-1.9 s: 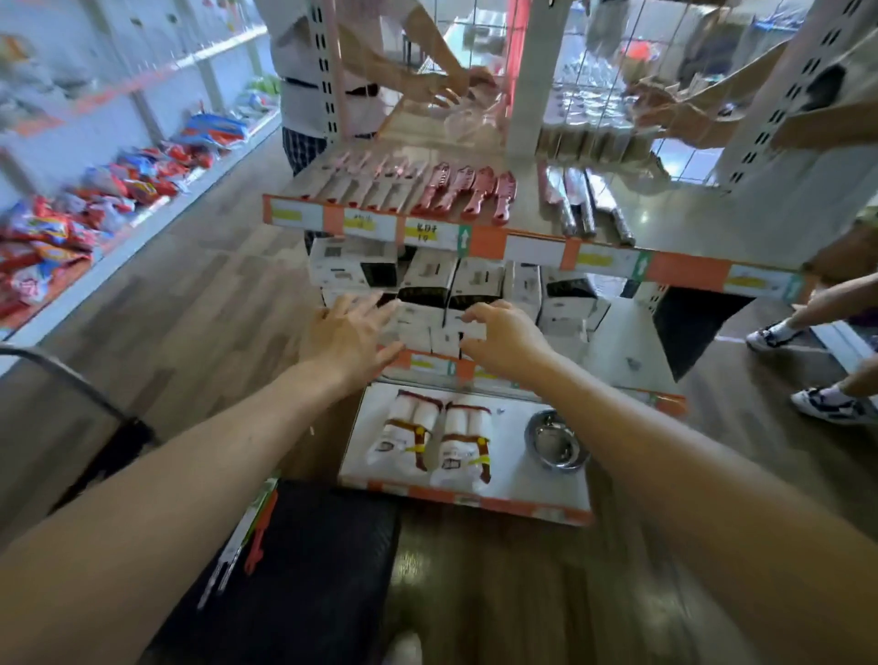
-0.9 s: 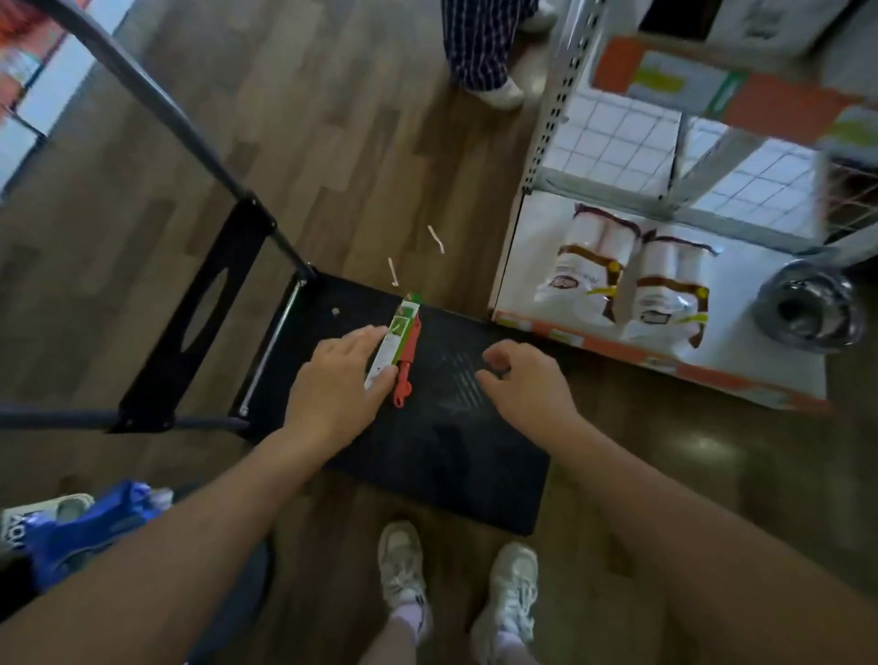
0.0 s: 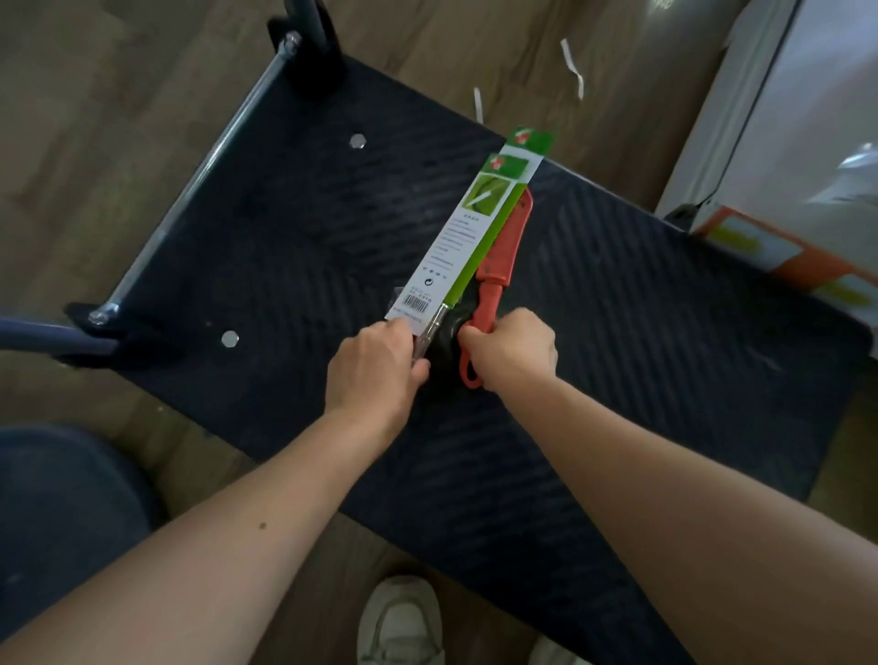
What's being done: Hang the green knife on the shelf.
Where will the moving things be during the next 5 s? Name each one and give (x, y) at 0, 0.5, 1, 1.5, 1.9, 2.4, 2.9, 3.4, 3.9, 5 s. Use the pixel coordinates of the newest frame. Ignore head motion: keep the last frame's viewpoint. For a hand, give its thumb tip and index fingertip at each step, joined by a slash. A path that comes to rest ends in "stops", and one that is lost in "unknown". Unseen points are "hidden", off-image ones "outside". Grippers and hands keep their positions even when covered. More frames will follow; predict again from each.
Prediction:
red knife with sheath: (494, 284) (501, 305) (538, 336) hidden hidden hidden hidden hidden hidden hidden
green-carded steel knife: (468, 269) (468, 279) (506, 244) hidden hidden hidden hidden hidden hidden hidden
left hand: (425, 349)/(403, 333) (445, 378)/(417, 359) (473, 376)/(450, 361) unknown
right hand: (464, 325)/(479, 337) (477, 340)/(508, 356) (507, 374)/(513, 396) unknown

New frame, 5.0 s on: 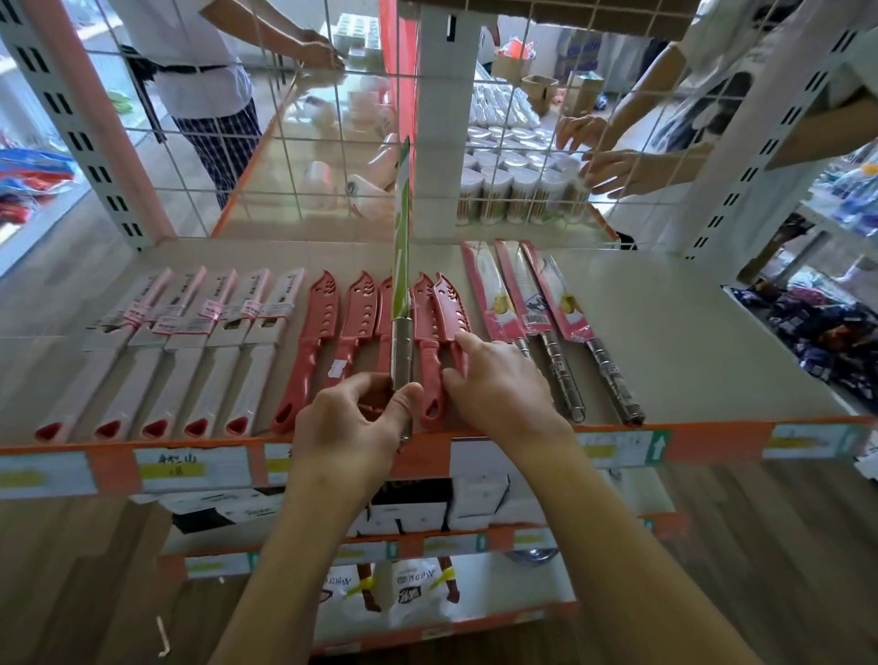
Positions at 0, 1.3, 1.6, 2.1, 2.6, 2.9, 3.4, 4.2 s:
red knife with sheath: (456, 333) (468, 351) stops
green-carded steel knife: (402, 288) (736, 336) (761, 342) (706, 339) (707, 331) (705, 335) (682, 315) (710, 334)
left hand: (416, 369)/(388, 360) (752, 383)/(744, 397) (753, 394)/(780, 413) (718, 379)/(679, 359) (711, 375)/(670, 350) (710, 364)/(673, 351) (703, 350)/(678, 345) (712, 418)/(663, 366)
right hand: (446, 358)/(453, 347) (745, 351)/(728, 338) (757, 361)/(735, 348) (741, 364)/(720, 350) (727, 366)/(709, 351) (713, 364)/(698, 351) (711, 361)/(696, 346) (731, 412)/(702, 370)

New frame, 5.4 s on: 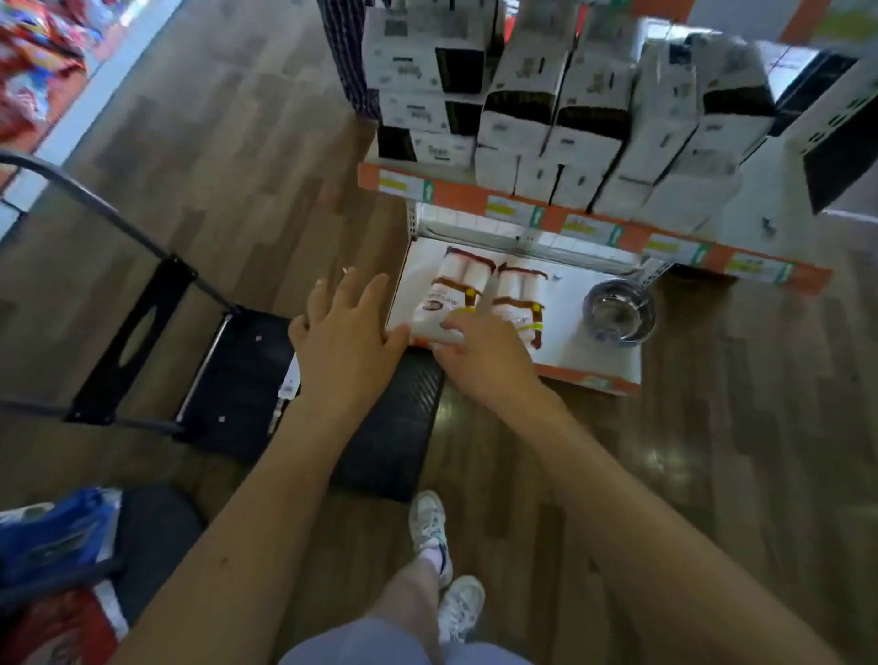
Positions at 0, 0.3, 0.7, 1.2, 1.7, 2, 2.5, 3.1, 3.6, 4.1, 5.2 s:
green-carded steel knife: (287, 388) (287, 388) (287, 388) (292, 374) (298, 373) (311, 373) (339, 328) outside outside outside outside
left hand: (403, 320)/(380, 266) (351, 378)/(328, 331) (292, 390)/(283, 367) (301, 402)/(292, 391) (287, 409)/(283, 390) (297, 406)/(296, 390) (335, 378)/(329, 356) (739, 252)/(786, 172) outside outside outside
right hand: (433, 341)/(437, 318) (365, 390)/(375, 360) (295, 399)/(302, 384) (317, 407)/(320, 402) (323, 410)/(325, 403) (329, 416)/(331, 418) (366, 377)/(369, 356) (759, 325)/(747, 282) outside outside outside

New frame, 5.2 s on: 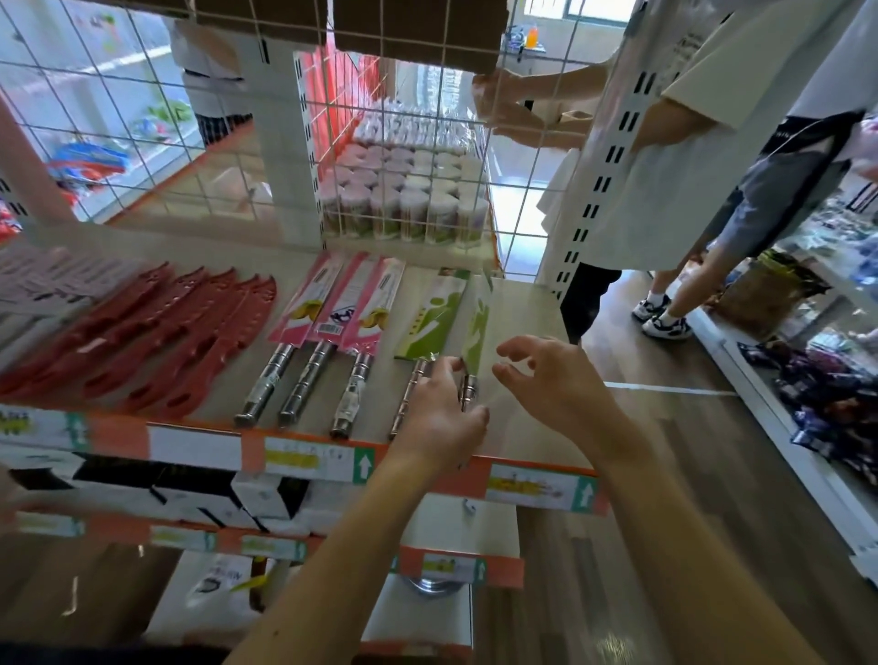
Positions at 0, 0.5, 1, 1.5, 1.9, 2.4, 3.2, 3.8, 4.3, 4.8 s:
red knife with sheath: (226, 346) (226, 346) (226, 346) (226, 346) (226, 346) (226, 346) (226, 346) (226, 346) (223, 326) (233, 330)
red knife with sheath: (89, 326) (89, 326) (89, 326) (89, 326) (89, 326) (89, 326) (89, 326) (89, 326) (96, 306) (105, 308)
red knife with sheath and sticker: (126, 329) (126, 329) (126, 329) (126, 329) (126, 329) (126, 329) (126, 329) (126, 329) (126, 308) (130, 308)
left hand: (486, 404)/(465, 357) (488, 392)/(482, 344) (490, 402)/(489, 365) (447, 371)/(444, 342) (446, 391)/(446, 367) (451, 386)/(451, 367) (330, 381)/(328, 342) (49, 348)/(76, 317) (131, 350)/(144, 317) (128, 357)/(149, 329)
right hand: (492, 354)/(493, 340) (491, 371)/(490, 341) (486, 364)/(476, 334) (487, 360)/(476, 327) (471, 350)/(466, 330) (459, 350)/(455, 329) (380, 344)/(397, 330) (140, 381)/(178, 339) (136, 373)/(186, 340) (135, 370)/(211, 344)

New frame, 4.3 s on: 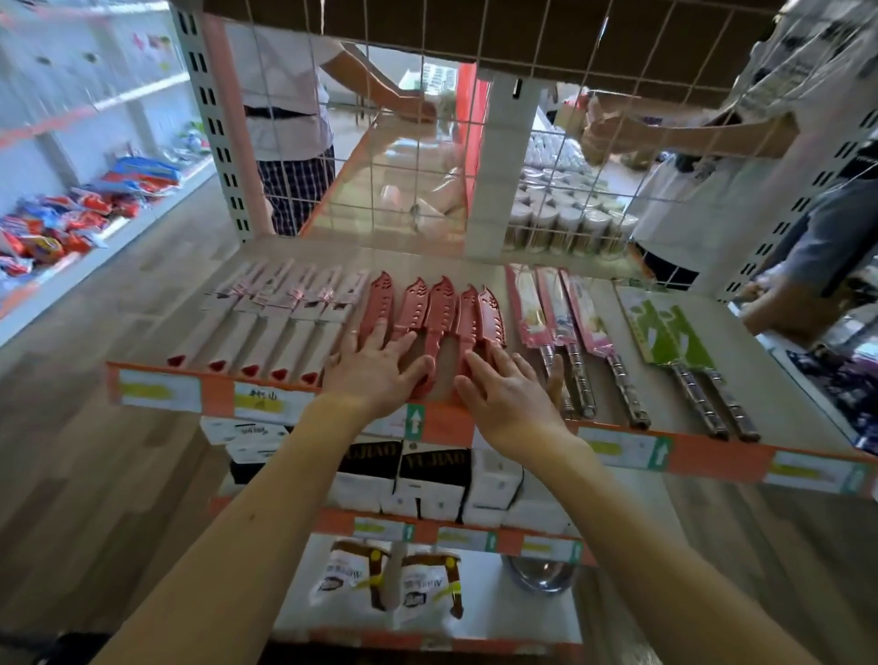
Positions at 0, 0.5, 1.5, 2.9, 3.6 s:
left hand: (430, 354)/(411, 325) (427, 360)/(416, 336) (445, 373)/(442, 337) (412, 362)/(418, 334) (445, 361)/(447, 335)
right hand: (457, 374)/(466, 346) (450, 371)/(478, 349) (440, 391)/(455, 347) (458, 371)/(482, 351) (445, 370)/(484, 349)

